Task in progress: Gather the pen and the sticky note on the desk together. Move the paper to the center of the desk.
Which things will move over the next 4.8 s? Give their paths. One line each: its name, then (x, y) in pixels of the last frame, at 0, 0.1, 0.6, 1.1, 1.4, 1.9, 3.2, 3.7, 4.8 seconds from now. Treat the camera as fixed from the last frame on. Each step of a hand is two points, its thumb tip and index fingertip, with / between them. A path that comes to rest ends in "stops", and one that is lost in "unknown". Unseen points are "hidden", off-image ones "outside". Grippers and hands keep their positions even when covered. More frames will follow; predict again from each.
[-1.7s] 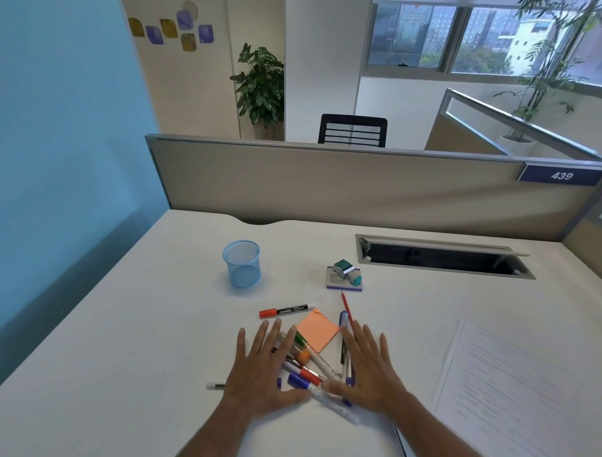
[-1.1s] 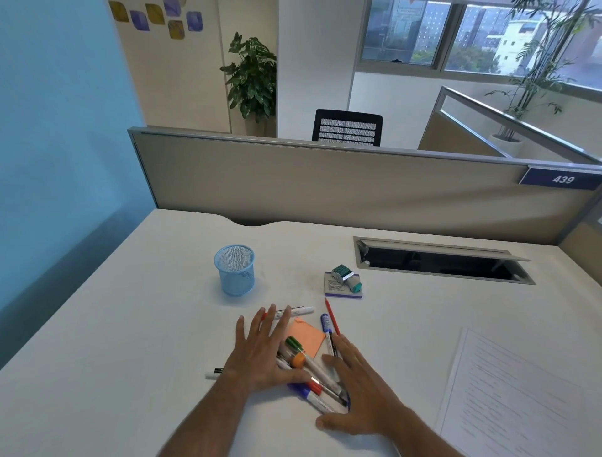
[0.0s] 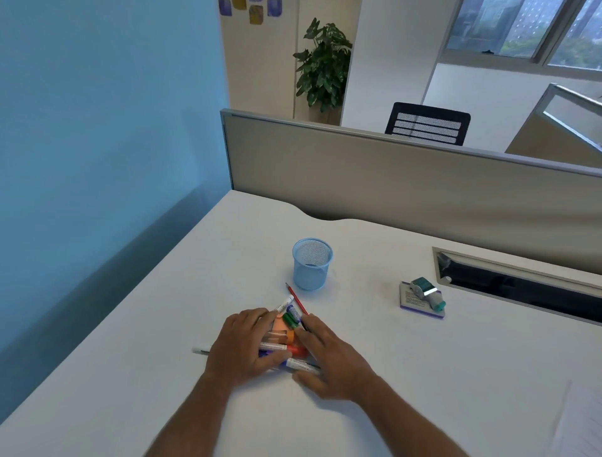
printed sheet of paper: (581, 426) (581, 426) (581, 426) (581, 426) (581, 426) (581, 426) outside outside (421, 427)
orange sticky note pad: (280, 327) (277, 325) (264, 308) (264, 304) (272, 312) (261, 302) stops
blue-capped marker with black label: (297, 317) (293, 314) (279, 294) (278, 291) (285, 301) stops
thin gray pen with black end: hidden hidden hidden hidden hidden (375, 389) (279, 364) (279, 357) (279, 357)
whiteboard marker with blue cap: (295, 364) (292, 361) (282, 336) (281, 334) (282, 337) (277, 335) stops
red marker with black label: (282, 305) (278, 301) (260, 289) (259, 284) (253, 288) (243, 296) stops
white marker with green cap: (294, 326) (290, 324) (274, 300) (273, 297) (284, 311) stops
white marker with red cap: (280, 348) (276, 345) (262, 322) (262, 319) (262, 319) (253, 318) stops
translucent tube with orange cap: (279, 336) (275, 333) (262, 312) (260, 308) (263, 308) (255, 307) stops
red pencil: (298, 301) (292, 297) (277, 282) (276, 279) (279, 282) (283, 287) stops
slim white pen with blue cap: (205, 352) (201, 348) (194, 327) (193, 323) (200, 322) (218, 324) stops
left hand: (287, 349)/(275, 316) (282, 346)/(271, 311) (271, 316)/(261, 290) (270, 313)/(257, 287) (279, 317)/(264, 290) (364, 357)/(356, 325) (297, 378)/(305, 378) (404, 396)/(406, 374) (396, 421)/(379, 357)
right hand: (294, 370)/(295, 326) (288, 366)/(289, 323) (273, 341)/(276, 299) (273, 340)/(275, 295) (294, 335)/(301, 297) (403, 369)/(409, 349) (531, 418)/(567, 415) (483, 405)/(497, 390) (453, 414)/(468, 388)

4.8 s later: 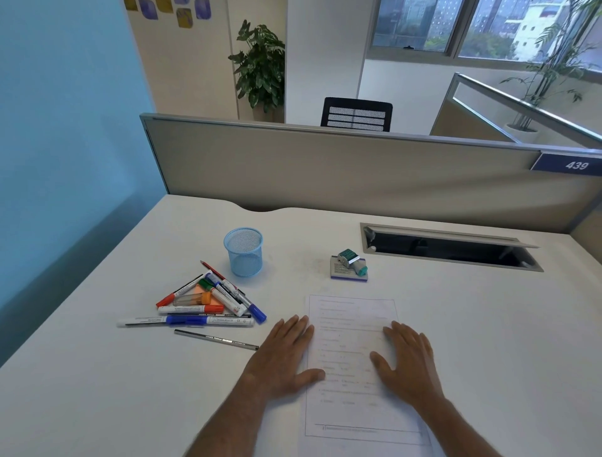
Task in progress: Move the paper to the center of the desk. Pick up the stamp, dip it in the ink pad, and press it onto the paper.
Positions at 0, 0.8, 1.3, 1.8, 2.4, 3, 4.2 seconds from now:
teal and silver stamp: (353, 262) (353, 262) (353, 262) (352, 262) (371, 263) (370, 233) (352, 253)
left hand: (324, 371)/(311, 322) (323, 360)/(310, 316) (333, 284)/(317, 268) (340, 277)/(323, 265) (344, 277)/(330, 270) (356, 264)/(330, 243) (348, 277)/(333, 253)
right hand: (374, 356)/(387, 333) (379, 344)/(393, 325) (364, 275)/(375, 266) (355, 269)/(363, 266) (372, 271)/(373, 273) (372, 235)/(371, 243) (346, 243)/(351, 244)

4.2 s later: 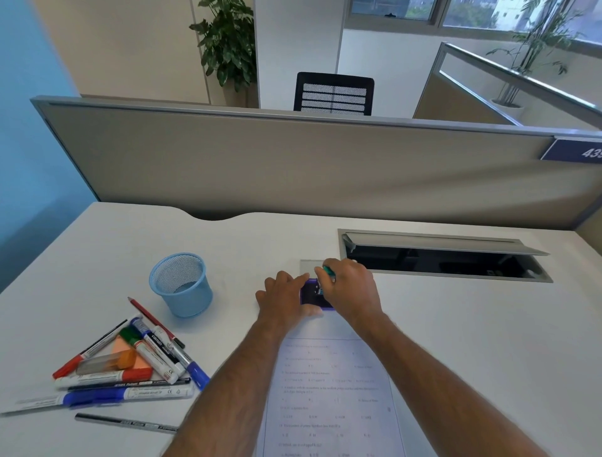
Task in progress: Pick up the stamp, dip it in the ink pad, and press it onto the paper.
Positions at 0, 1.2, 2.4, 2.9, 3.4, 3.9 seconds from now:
teal and silver stamp: (325, 280) hidden hidden (319, 294) (328, 303) (348, 368)
left hand: (323, 308)/(304, 274) (322, 309)/(306, 277) (322, 308)/(306, 276) (319, 306)/(304, 273) (327, 324)/(308, 289) (338, 397)/(318, 346)
right hand: (317, 268)/(324, 267) (317, 278)/(323, 269) (317, 286)/(327, 280) (316, 289)/(328, 281) (332, 292)/(339, 287) (346, 360)/(357, 367)

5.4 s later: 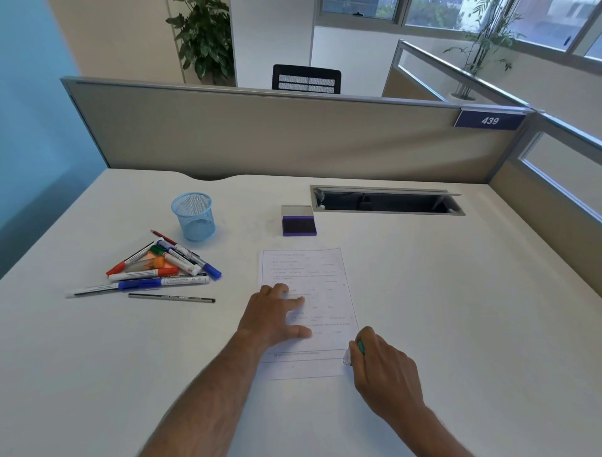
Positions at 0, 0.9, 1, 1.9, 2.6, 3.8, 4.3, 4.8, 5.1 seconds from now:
teal and silver stamp: (355, 353) (353, 361) (352, 361) (351, 364) (349, 361) (350, 362) (361, 343) (357, 278) (348, 248)
left hand: (311, 332)/(301, 298) (311, 332)/(300, 297) (311, 332)/(300, 297) (311, 331)/(300, 297) (311, 331)/(300, 297) (311, 332)/(300, 296) (313, 331)/(300, 296) (314, 321)/(300, 294) (306, 283)/(294, 271)
right hand: (355, 345)/(365, 355) (354, 353)/(362, 363) (353, 353)/(361, 362) (353, 360)/(362, 367) (353, 349)/(359, 355) (352, 357)/(362, 363) (366, 332)/(371, 341) (361, 272)/(364, 279) (346, 244)/(350, 242)

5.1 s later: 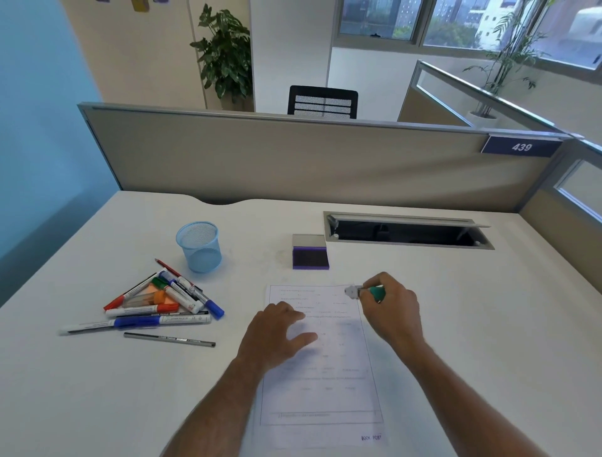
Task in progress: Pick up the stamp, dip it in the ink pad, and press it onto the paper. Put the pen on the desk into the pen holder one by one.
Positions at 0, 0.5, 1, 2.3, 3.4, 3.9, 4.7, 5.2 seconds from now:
teal and silver stamp: (364, 293) (348, 240) (337, 230) (340, 243) (322, 252) (318, 247) stops
white marker with blue cap: (203, 300) (203, 300) (203, 300) (203, 300) (203, 300) (203, 300) (210, 308) (216, 276)
left hand: (316, 331)/(303, 313) (299, 272)/(288, 264) (302, 263)/(288, 254) (301, 264)/(292, 257) (302, 261)/(291, 246) (281, 266)/(271, 252) (213, 302)/(221, 296) (220, 276)/(223, 271)
right hand: (362, 288)/(367, 286) (347, 241)/(347, 248) (334, 236)/(338, 237) (340, 245)/(339, 249) (319, 256)/(334, 247) (308, 253)/(322, 242) (223, 309)/(230, 296) (219, 281)/(219, 271)

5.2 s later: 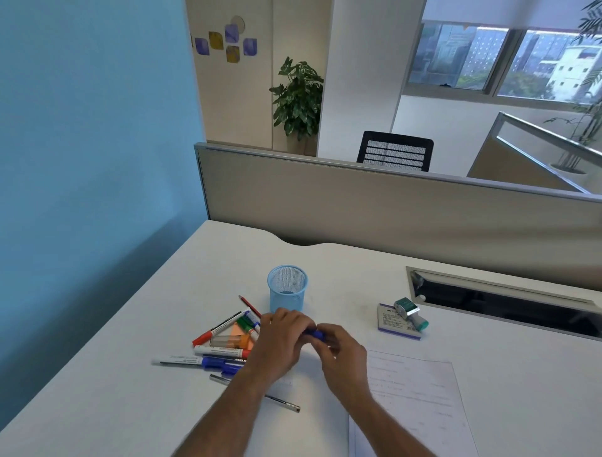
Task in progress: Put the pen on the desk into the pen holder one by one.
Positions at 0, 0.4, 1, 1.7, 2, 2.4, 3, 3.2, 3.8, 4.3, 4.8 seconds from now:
white marker with blue cap: (309, 332) (312, 278) (300, 282) (290, 290) stops
blue-capped marker with black label: (254, 320) (254, 320) (269, 336) (270, 321) (286, 305) (323, 274) (301, 280) stops
thin gray pen with black end: (258, 394) (258, 394) (258, 394) (258, 394) (258, 394) (258, 394) (262, 389) (264, 375) (271, 331) (302, 266) hidden
left hand: (312, 332)/(314, 326) (268, 306)/(263, 295) (278, 323)/(249, 312) (272, 292)/(264, 286) (292, 295)/(279, 283) (269, 387)/(262, 361) (264, 386)/(264, 379) (275, 369)/(272, 366) (281, 317)/(278, 317) (254, 309)/(260, 301) (279, 329)/(285, 330)
right hand: (312, 338)/(314, 327) (329, 273)/(331, 261) (304, 280)/(306, 269) (289, 325)/(301, 308) (280, 317)/(291, 299) (317, 275)/(343, 243) (307, 277)/(302, 261) (310, 280)/(309, 265) (279, 337)/(273, 322) (308, 264)/(307, 257) (303, 277)/(307, 270)

